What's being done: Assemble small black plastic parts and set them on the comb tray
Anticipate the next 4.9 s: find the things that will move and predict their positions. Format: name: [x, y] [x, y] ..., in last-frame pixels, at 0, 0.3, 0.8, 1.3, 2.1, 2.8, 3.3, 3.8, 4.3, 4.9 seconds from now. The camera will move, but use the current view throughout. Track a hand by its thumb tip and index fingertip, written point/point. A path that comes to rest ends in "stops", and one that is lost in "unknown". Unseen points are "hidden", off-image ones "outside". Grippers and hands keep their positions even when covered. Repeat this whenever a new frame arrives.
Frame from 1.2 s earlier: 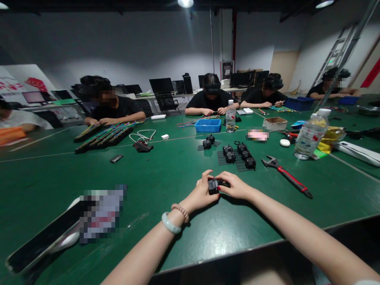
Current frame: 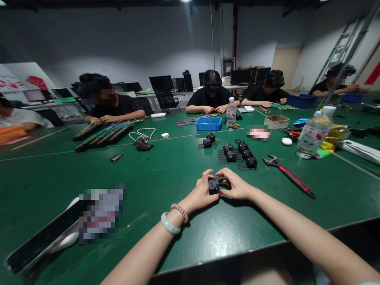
right hand: [222, 192]/[215, 178] [224, 193]/[216, 180] [222, 193]/[215, 185] [221, 192]/[215, 185] [220, 191]/[216, 181] [220, 188]/[216, 180] [219, 185]/[215, 181] [220, 183]/[216, 180] [225, 189]/[217, 178] [221, 192]/[217, 184]

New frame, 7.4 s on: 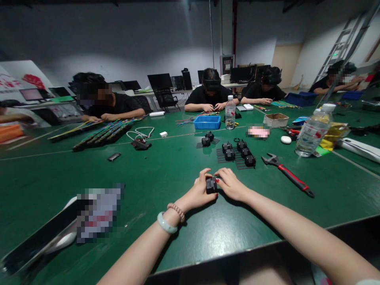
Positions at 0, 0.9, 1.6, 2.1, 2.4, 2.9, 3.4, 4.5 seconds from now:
right hand: [217, 180]/[214, 177] [218, 192]/[214, 183] [217, 192]/[214, 181] [217, 192]/[213, 180] [217, 192]/[213, 180] [217, 191]/[213, 180] [217, 190]/[213, 180] [265, 154]/[277, 145]

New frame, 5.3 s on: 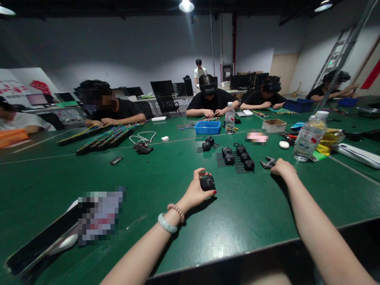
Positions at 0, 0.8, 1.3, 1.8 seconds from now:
black plastic housing with ring: [207, 183] [214, 175] [213, 181] [213, 182]
red-handled adjustable wrench: [281, 171] [265, 166] [246, 181] [243, 183]
left hand: [215, 192]/[207, 171] [207, 164]/[215, 164] [207, 168]/[217, 166] [206, 169]/[215, 166]
right hand: [273, 171]/[278, 164] [259, 166]/[257, 163] [242, 183]/[238, 180] [239, 186]/[235, 183]

